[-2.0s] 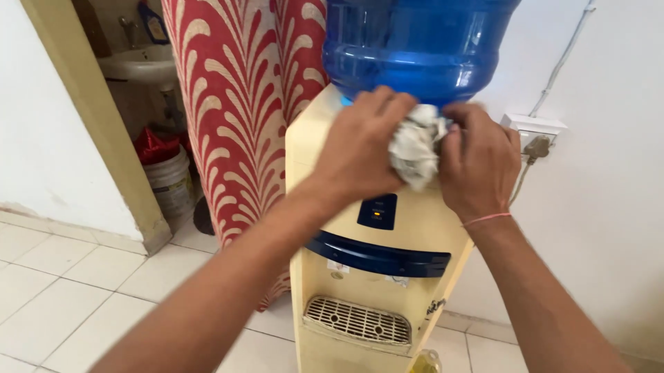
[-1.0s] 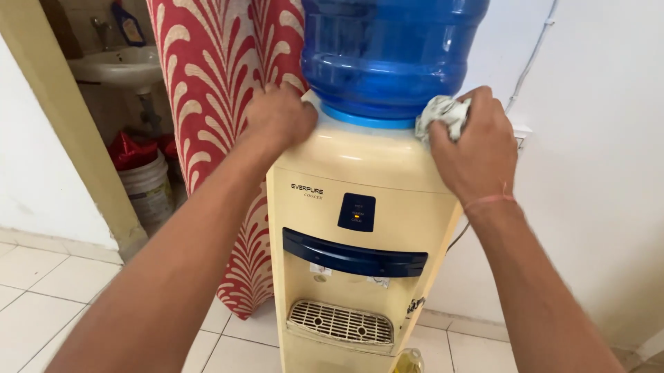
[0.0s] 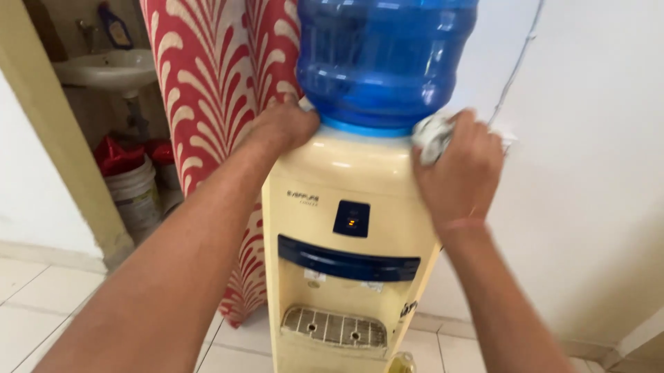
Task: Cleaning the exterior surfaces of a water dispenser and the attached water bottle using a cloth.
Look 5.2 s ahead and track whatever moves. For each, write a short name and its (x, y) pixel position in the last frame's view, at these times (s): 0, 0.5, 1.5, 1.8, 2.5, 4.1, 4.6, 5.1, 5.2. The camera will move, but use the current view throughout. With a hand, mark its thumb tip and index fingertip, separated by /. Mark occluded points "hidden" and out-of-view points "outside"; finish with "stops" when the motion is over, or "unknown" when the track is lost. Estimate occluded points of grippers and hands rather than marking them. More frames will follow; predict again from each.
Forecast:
crumpled off-white cloth: (434, 137) (392, 256) (286, 210) (411, 148) (418, 132) outside outside outside outside
right hand: (416, 145)/(446, 128) (395, 281)/(379, 265) (288, 231)/(278, 216) (394, 161)/(416, 137) (394, 142)/(421, 124) (342, 2)/outside (349, 0)/outside outside outside

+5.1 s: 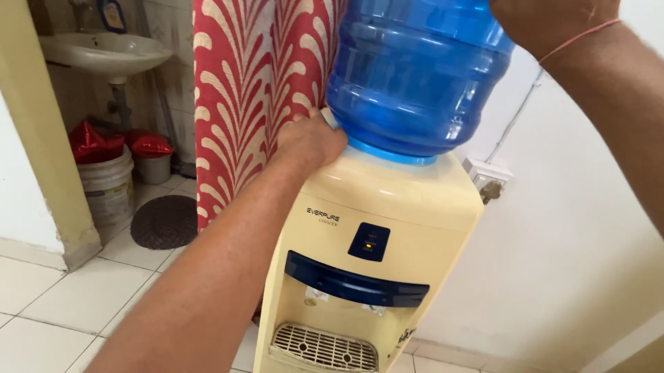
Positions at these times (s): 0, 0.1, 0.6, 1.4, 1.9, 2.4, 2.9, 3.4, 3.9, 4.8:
crumpled off-white cloth: (485, 11) (494, 11) (437, 204) (365, 174) (367, 138) (348, 221) (376, 252) (397, 287) (374, 255) (358, 220)
left hand: (336, 128)/(309, 105) (336, 128)/(309, 104) (337, 130)/(311, 114) (369, 198)/(352, 138) (367, 160)/(358, 116) (351, 220)/(349, 191) (373, 251)/(387, 231) (403, 295)/(425, 279) (389, 292)/(394, 245) (363, 232)/(371, 224)
right hand: (505, 3)/(504, 13) (498, 9)/(503, 7) (409, 224)/(430, 195) (412, 168)/(433, 157) (447, 173)/(449, 171) stops

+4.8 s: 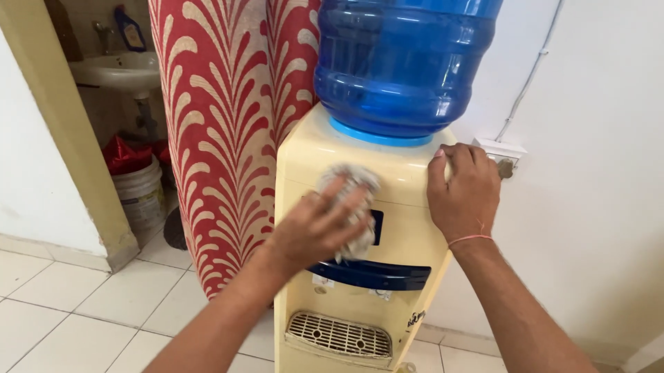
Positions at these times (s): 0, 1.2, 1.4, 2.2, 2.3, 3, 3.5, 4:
crumpled off-white cloth: (350, 207) (332, 129) (312, 110) (311, 116) (314, 112) (364, 136) (330, 111) (350, 150)
left hand: (356, 219)/(363, 211) (348, 134)/(322, 116) (325, 105)/(299, 93) (313, 129)/(293, 96) (315, 119)/(294, 93) (369, 159)/(349, 102) (343, 137)/(315, 84) (356, 174)/(338, 115)

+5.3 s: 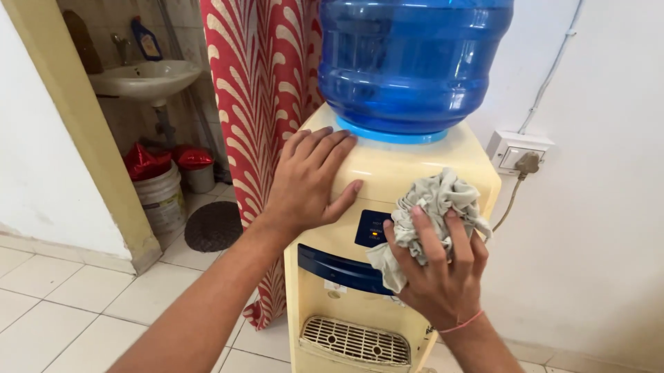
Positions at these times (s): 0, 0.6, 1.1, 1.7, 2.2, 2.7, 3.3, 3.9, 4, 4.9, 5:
crumpled off-white cloth: (431, 220) (381, 241) (307, 242) (414, 208) (459, 132) (473, 126) (353, 142) (473, 123) (486, 119) (377, 146) (402, 139)
left hand: (360, 182)/(351, 136) (346, 159)/(344, 140) (338, 145)/(340, 127) (337, 143)/(343, 131) (334, 143)/(339, 132) (333, 146)/(339, 133) (337, 153)/(336, 130) (329, 146)/(334, 132) stops
right hand: (397, 242)/(399, 225) (365, 268)/(351, 254) (300, 276)/(290, 267) (384, 224)/(394, 207) (433, 141)/(468, 118) (442, 142)/(483, 118) (344, 158)/(362, 122) (450, 136)/(484, 113) (456, 136)/(491, 116) (361, 156)/(383, 131) (388, 152)/(407, 129)

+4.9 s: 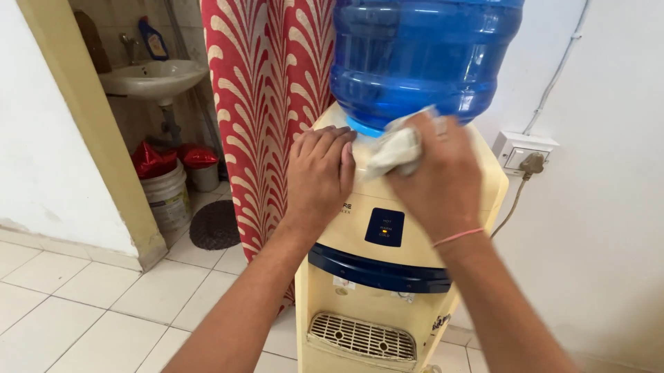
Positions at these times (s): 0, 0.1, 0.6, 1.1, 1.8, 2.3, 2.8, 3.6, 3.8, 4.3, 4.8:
crumpled off-white cloth: (399, 147) (424, 141) (568, 27) (345, 73) (379, 140) (497, 124) (503, 103) (495, 118) (510, 104) (503, 116) (366, 122)
left hand: (350, 147)/(353, 132) (349, 146)/(352, 132) (350, 146)/(353, 133) (349, 148)/(350, 135) (350, 149)/(352, 133) (351, 148)/(353, 131) (350, 148)/(353, 131) (349, 150)/(353, 134) (349, 150)/(352, 133) (368, 165)/(351, 128) (400, 173)/(379, 123)
right hand: (383, 157)/(407, 132) (409, 152)/(431, 131) (530, 46)/(596, 18) (338, 106)/(333, 80) (379, 167)/(369, 143) (472, 134)/(494, 121) (470, 126)/(503, 101) (477, 132)/(518, 107) (479, 125)/(494, 120) (481, 134)/(501, 121) (374, 150)/(377, 127)

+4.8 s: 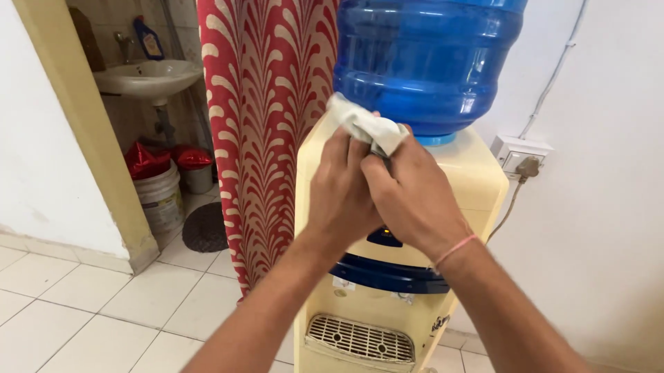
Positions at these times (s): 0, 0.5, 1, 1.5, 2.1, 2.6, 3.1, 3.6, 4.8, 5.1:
crumpled off-white cloth: (366, 125) (324, 83) (321, 90) (341, 107) (320, 76) (344, 104) (455, 186) (342, 202) (328, 163) (382, 240)
left hand: (398, 175)/(380, 127) (342, 120)/(316, 86) (334, 112)/(321, 86) (351, 150)/(334, 114) (341, 107)/(322, 77) (362, 136)/(348, 97) (469, 228)/(473, 209) (365, 212)/(339, 191) (360, 189)/(345, 162) (377, 259)/(372, 237)
right hand: (375, 153)/(377, 130) (462, 147)/(471, 137) (445, 140)/(453, 147) (451, 144)/(458, 154) (447, 142)/(455, 156) (452, 142)/(459, 157) (450, 146)/(459, 159) (455, 147)/(463, 158) (457, 146)/(461, 151) (458, 146)/(460, 150)

